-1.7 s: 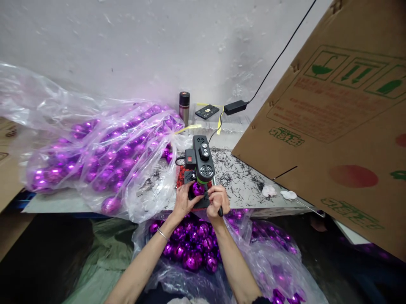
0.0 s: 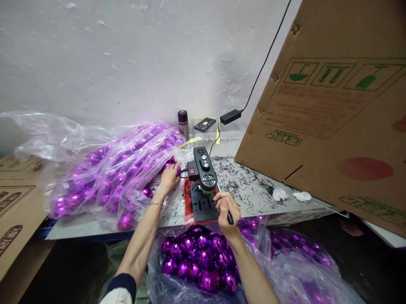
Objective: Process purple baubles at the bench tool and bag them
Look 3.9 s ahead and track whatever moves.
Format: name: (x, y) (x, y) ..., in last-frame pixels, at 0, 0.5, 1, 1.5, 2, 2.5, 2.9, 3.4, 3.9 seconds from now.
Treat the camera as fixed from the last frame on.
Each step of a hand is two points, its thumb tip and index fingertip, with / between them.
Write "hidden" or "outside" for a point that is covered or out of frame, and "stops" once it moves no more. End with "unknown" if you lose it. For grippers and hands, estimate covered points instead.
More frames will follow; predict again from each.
shiny purple bauble: (170, 165) (189, 200) (204, 200) (206, 201) (206, 201) (207, 201) (206, 201) hidden hidden
shiny purple bauble: hidden hidden (163, 206) (163, 206) (163, 206) (163, 206) (163, 206) (164, 206) (188, 200)
black-handled drill press lever: (229, 217) (234, 206) (235, 211) (229, 219) (229, 221) (230, 221) (238, 207) (233, 216) (237, 207)
left hand: (178, 174)/(180, 166) (191, 199)/(189, 193) (209, 204)/(202, 193) (210, 205)/(204, 194) (210, 205)/(203, 194) (212, 207)/(204, 193) (212, 210)/(203, 195) (168, 215)/(171, 201) (189, 199)/(187, 193)
right hand: (224, 200)/(217, 212) (226, 189)/(219, 202) (226, 192)/(218, 204) (223, 204)/(215, 211) (224, 206)/(216, 212) (226, 206)/(217, 213) (227, 191)/(221, 206) (227, 196)/(219, 209) (228, 187)/(221, 203)

